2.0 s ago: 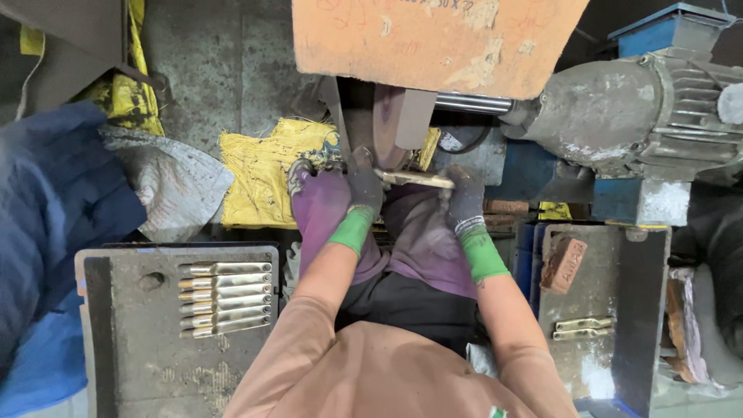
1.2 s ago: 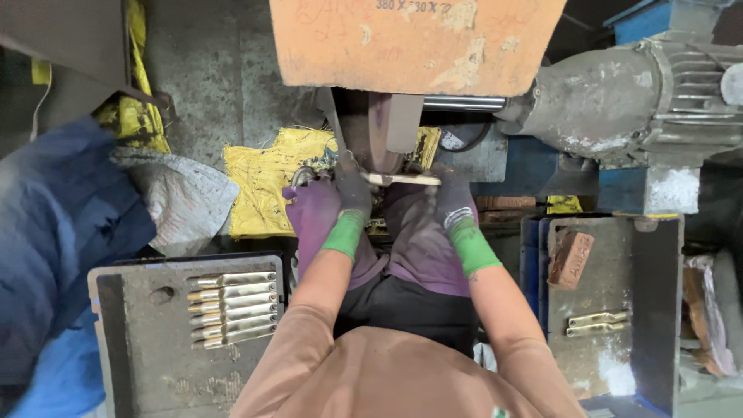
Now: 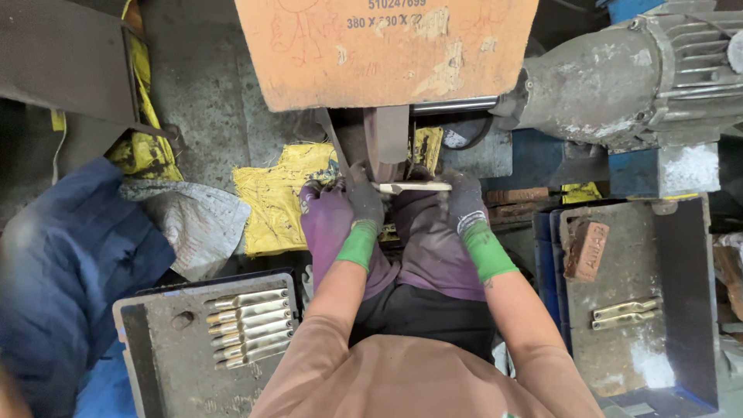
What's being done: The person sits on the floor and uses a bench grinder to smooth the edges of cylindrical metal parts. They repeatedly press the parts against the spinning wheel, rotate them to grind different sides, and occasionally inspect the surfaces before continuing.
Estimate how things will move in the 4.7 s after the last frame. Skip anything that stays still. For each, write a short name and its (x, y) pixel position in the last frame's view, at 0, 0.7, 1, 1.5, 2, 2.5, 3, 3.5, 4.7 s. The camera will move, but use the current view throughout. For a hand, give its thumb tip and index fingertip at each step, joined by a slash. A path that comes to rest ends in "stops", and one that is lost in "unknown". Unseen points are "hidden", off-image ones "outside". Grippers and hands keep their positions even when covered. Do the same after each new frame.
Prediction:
shiny brass lever handle: (412, 187) (396, 188) (390, 183) (391, 197) (423, 287) (446, 317) (445, 317) (444, 305) (399, 192)
left hand: (357, 167)/(368, 160) (341, 172)/(352, 169) (338, 169)/(350, 165) (344, 173)/(351, 171) (416, 222)/(423, 196) (465, 244)/(476, 223) (456, 242)/(472, 223) (418, 241)/(421, 214) (350, 172)/(357, 169)
right hand: (448, 173)/(436, 180) (428, 170)/(418, 180) (427, 169)/(414, 176) (429, 190)/(416, 195) (434, 350)/(443, 299) (437, 372)/(451, 328) (439, 372)/(450, 327) (479, 366)/(472, 314) (426, 177)/(419, 189)

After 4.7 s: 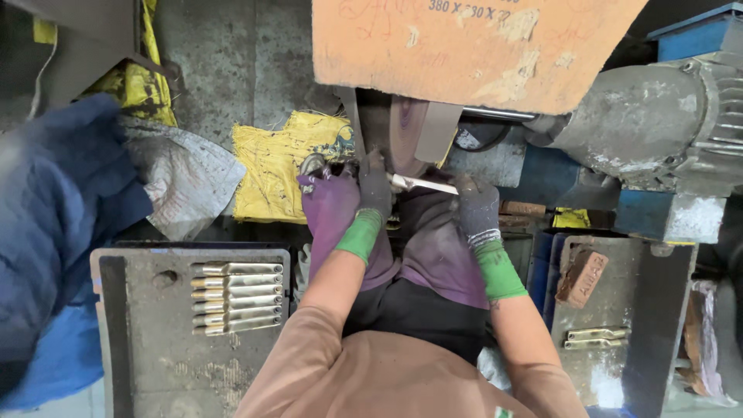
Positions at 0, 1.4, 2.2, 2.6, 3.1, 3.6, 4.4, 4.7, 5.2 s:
shiny brass lever handle: (425, 185) (402, 173) (430, 295) (458, 331) (469, 339) (466, 339) (459, 314) (446, 244) (427, 188)
left hand: (376, 156)/(382, 153) (354, 149)/(365, 150) (442, 233)/(450, 211) (504, 279)/(520, 257) (511, 274)/(526, 254) (511, 279)/(526, 261) (468, 256)/(479, 234) (408, 211)/(410, 193) (384, 173)/(384, 154)
right hand: (461, 175)/(450, 186) (438, 167)/(431, 177) (440, 362)/(417, 313) (435, 395)/(433, 336) (458, 417)/(441, 350) (451, 408)/(437, 348) (469, 376)/(456, 325) (493, 248)/(484, 244) (465, 191)/(453, 187)

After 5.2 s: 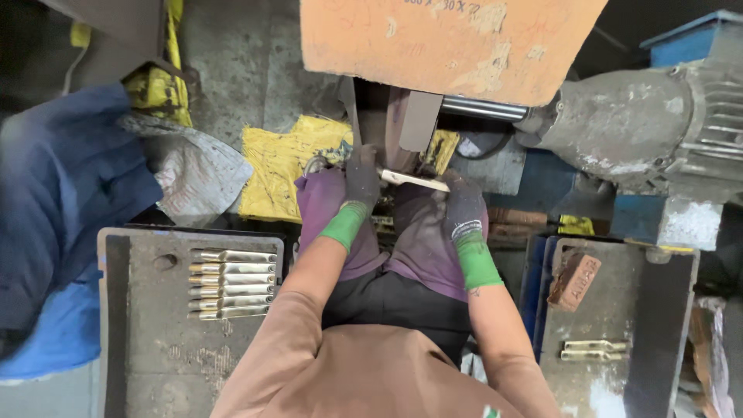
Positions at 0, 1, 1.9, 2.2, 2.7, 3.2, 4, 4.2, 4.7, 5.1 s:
shiny brass lever handle: (413, 180) (418, 177) (424, 297) (438, 318) (438, 322) (430, 297) (415, 248) (416, 218) (417, 194) (415, 189)
left hand: (374, 166)/(375, 147) (372, 147)/(375, 147) (442, 223)/(449, 207) (463, 237)/(474, 223) (465, 242)/(476, 227) (428, 209)/(442, 202) (397, 196)/(405, 197) (392, 176)/(400, 185) (389, 166)/(404, 172) (388, 166)/(403, 169)
right hand: (448, 180)/(437, 177) (452, 180)/(442, 176) (417, 368)/(411, 316) (428, 398)/(421, 333) (424, 403)/(418, 338) (429, 374)/(420, 321) (431, 292)/(420, 270) (436, 248)/(430, 247) (422, 200)/(410, 200) (426, 188)/(416, 189)

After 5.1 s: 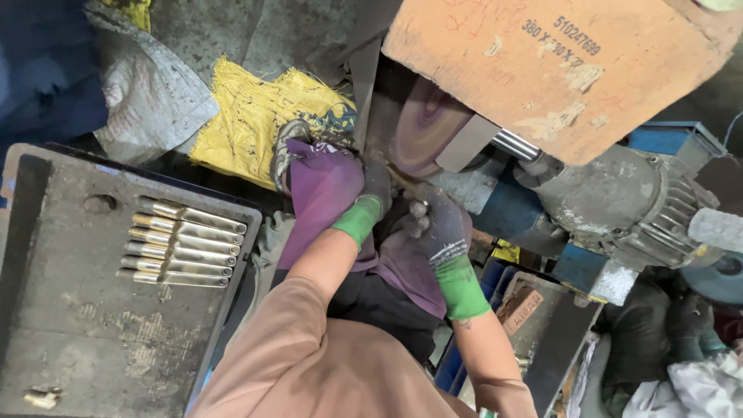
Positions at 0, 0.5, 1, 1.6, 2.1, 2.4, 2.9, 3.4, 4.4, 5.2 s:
shiny brass lever handle: (406, 186) (414, 186) (404, 181) (400, 187) (406, 191) (408, 193) (406, 188) (401, 183) (412, 273) (444, 330)
left hand: (376, 152)/(388, 159) (384, 150)/(397, 157) (379, 153)/(391, 157) (372, 151)/(386, 155) (377, 155)/(394, 161) (377, 156)/(394, 163) (373, 151)/(390, 159) (376, 152)/(394, 163) (416, 205)/(422, 204) (480, 259)/(483, 260)
right hand: (433, 194)/(421, 191) (429, 202)/(418, 202) (427, 191)/(418, 187) (425, 192)/(424, 195) (427, 199)/(418, 201) (427, 199)/(424, 198) (425, 192)/(424, 196) (426, 190)/(426, 193) (404, 327)/(393, 295) (426, 405)/(403, 333)

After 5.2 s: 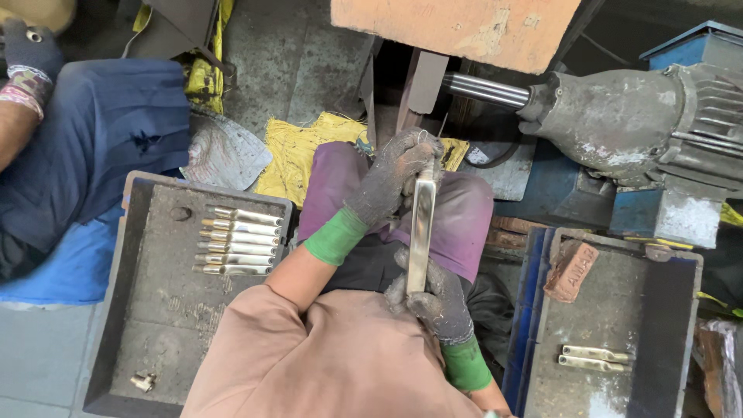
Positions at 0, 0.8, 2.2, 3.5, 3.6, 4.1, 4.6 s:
shiny brass lever handle: (421, 229) (415, 232) (402, 172) (400, 172) (400, 164) (410, 199) (429, 242)
left hand: (429, 148)/(437, 153) (426, 147)/(433, 157) (389, 152)/(407, 165) (394, 151)/(407, 162) (394, 148)/(407, 159) (387, 143)/(402, 154) (407, 154)/(426, 162)
right hand: (414, 299)/(399, 256) (401, 301)/(397, 254) (412, 167)/(399, 160) (409, 158)/(406, 158) (408, 157)/(406, 158) (424, 234)/(406, 224) (440, 311)/(416, 279)

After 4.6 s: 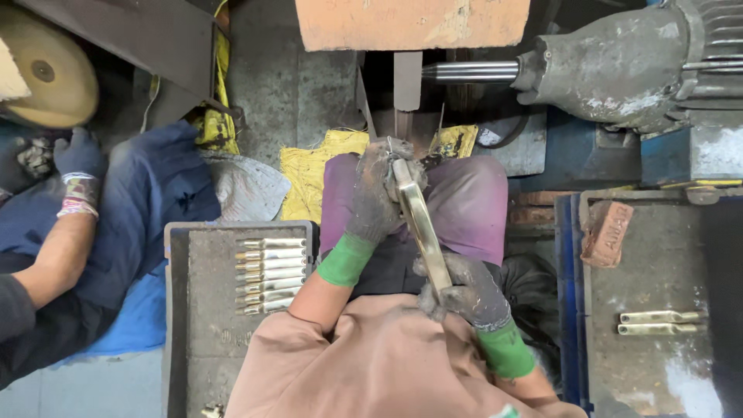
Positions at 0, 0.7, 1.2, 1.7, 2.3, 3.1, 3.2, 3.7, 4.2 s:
left hand: (379, 146)/(401, 149) (399, 144)/(419, 146) (423, 158)/(426, 151) (413, 150)/(420, 152) (409, 152)/(422, 150) (411, 153)/(424, 152) (410, 153)/(421, 155) (407, 154)/(416, 151) (379, 166)/(386, 164)
right hand: (444, 294)/(421, 267) (451, 294)/(418, 267) (427, 292)/(404, 267) (401, 291)/(393, 262) (414, 292)/(412, 255) (414, 291)/(414, 261) (415, 290)/(414, 259) (420, 291)/(417, 254) (432, 275)/(419, 244)

